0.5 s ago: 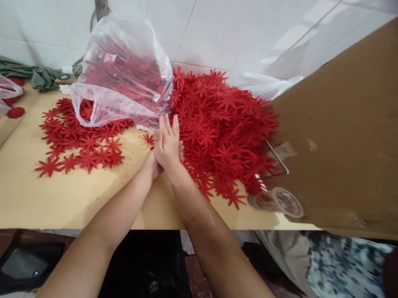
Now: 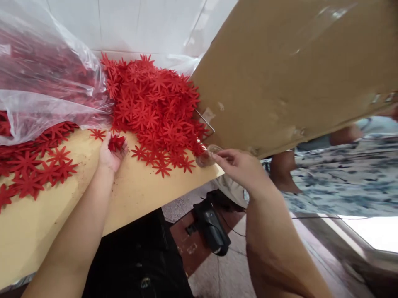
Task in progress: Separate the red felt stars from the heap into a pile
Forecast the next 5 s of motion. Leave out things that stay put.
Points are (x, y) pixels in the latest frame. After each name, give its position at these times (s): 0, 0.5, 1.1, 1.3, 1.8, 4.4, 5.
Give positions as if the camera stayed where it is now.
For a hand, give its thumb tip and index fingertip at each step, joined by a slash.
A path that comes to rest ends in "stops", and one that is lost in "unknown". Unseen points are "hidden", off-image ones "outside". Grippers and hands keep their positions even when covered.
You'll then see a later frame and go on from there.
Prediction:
small bunch of red felt stars: (116, 143) (116, 143) (119, 145) (125, 144) (129, 139) (130, 150) (129, 145)
left hand: (108, 133)/(119, 133) (108, 137)/(119, 135) (111, 142)/(120, 139) (118, 138)/(127, 137) (123, 137)/(127, 140) unknown

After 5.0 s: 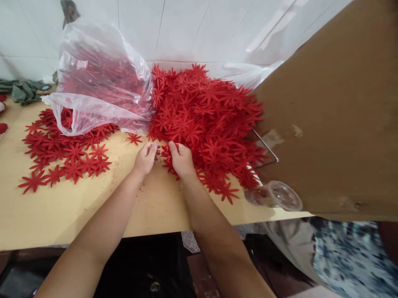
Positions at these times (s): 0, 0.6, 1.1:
left hand: (157, 142)/(159, 150) (163, 147)/(165, 144) (151, 140)/(149, 132)
right hand: (169, 142)/(171, 154) (162, 147)/(160, 153) (162, 150)/(163, 154)

